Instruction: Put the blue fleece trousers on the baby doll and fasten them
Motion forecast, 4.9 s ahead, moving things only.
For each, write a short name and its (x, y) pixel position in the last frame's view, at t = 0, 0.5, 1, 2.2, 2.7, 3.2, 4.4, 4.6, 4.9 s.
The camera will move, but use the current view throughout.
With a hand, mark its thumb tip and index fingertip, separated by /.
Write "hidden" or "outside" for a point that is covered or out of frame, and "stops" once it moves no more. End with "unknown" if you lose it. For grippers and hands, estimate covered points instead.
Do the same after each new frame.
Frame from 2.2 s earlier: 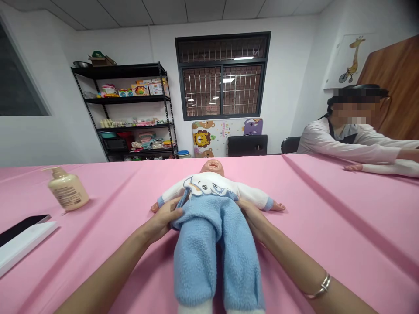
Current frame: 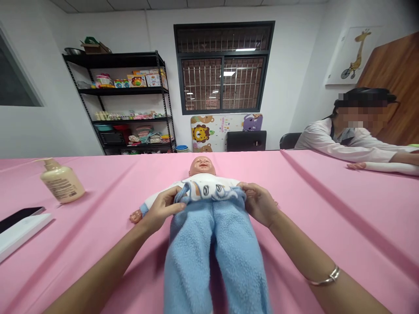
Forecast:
baby doll in white top: (208, 195) (208, 197) (208, 197) (209, 196) (209, 188) (209, 197) (202, 199) (203, 198) (198, 199)
blue fleece trousers: (213, 242) (212, 250) (212, 252) (215, 240) (216, 231) (218, 240) (227, 227) (209, 243) (213, 243)
left hand: (186, 201)/(185, 203) (192, 202)/(189, 199) (183, 224)/(191, 212) (184, 208)/(180, 215) (185, 206)/(187, 200) (176, 214)/(180, 215) (198, 203)/(196, 194) (193, 206)/(190, 191) (181, 199)/(176, 182)
right hand: (241, 187)/(242, 194) (228, 199)/(231, 196) (239, 207)/(230, 206) (232, 190)/(231, 198) unknown

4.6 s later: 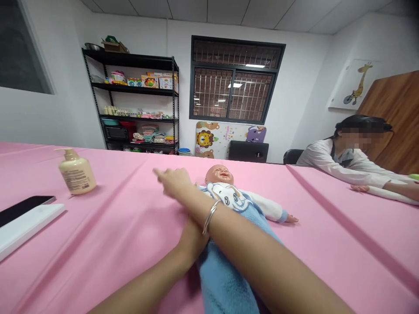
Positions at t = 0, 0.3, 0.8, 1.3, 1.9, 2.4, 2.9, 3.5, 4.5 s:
baby doll in white top: (226, 203) (222, 203) (221, 195) (215, 197) (222, 204) (225, 202) (225, 202) (221, 207) (225, 199)
left hand: (216, 210)/(212, 194) (204, 201)/(200, 184) (198, 194)/(196, 190) (167, 179)/(160, 181) (159, 187)/(149, 180) (205, 197)/(196, 202) (247, 200)/(250, 191) (251, 202)/(250, 183) (253, 216)/(262, 200)
right hand: (171, 176)/(167, 167) (187, 173)/(193, 181) (206, 173)/(212, 178) (209, 173)/(209, 168) (239, 191)/(239, 190) (259, 196)/(261, 199) (255, 199)/(256, 200) (267, 191)/(289, 177) (264, 194)/(260, 198)

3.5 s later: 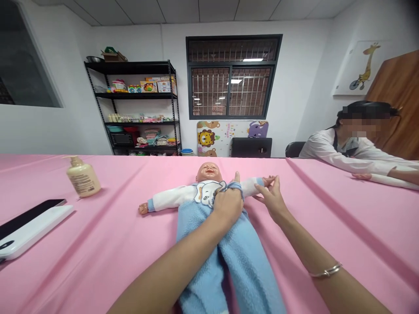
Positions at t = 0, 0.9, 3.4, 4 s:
baby doll in white top: (209, 202) (212, 195) (211, 199) (217, 196)
blue fleece trousers: (226, 244) (223, 240) (215, 238) (215, 240)
left hand: (240, 196)/(239, 179) (240, 210)/(249, 194) (196, 196)/(186, 207) (183, 216)/(188, 214)
right hand: (255, 185)/(277, 170) (251, 188)/(248, 193) (259, 199)/(272, 194) (238, 204)/(243, 214)

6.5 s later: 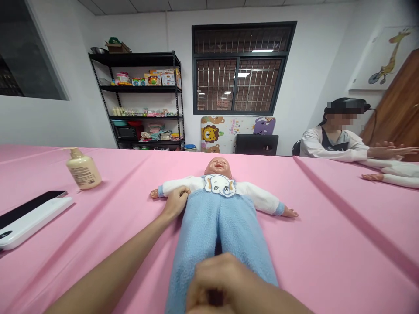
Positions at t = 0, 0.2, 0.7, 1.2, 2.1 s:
left hand: (186, 195)/(189, 198) (194, 189)/(189, 199) (191, 191)/(188, 199) (193, 187)/(189, 200) (228, 188)/(227, 184)
right hand: (190, 303)/(196, 310) (218, 221)/(222, 230) outside outside (244, 207)/(238, 205)

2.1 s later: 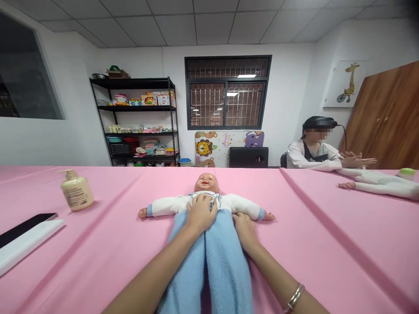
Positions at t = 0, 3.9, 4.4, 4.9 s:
baby doll in white top: (207, 212) (188, 197) (189, 197) (212, 201)
blue fleece trousers: (209, 253) (184, 241) (187, 239) (211, 248)
right hand: (233, 220)/(228, 219) (205, 194)/(214, 203) (191, 185)/(191, 179) (201, 185)/(215, 160)

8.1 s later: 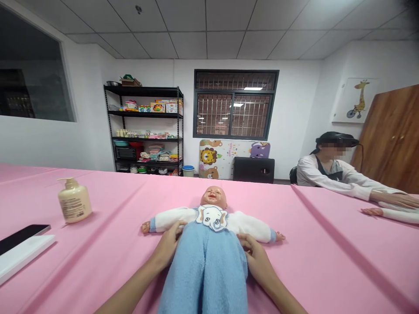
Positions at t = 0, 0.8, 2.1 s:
left hand: (189, 233)/(191, 225) (183, 239)/(178, 238) (186, 232)/(190, 225)
right hand: (242, 253)/(235, 239) (240, 262)/(237, 254) (246, 238)/(244, 238)

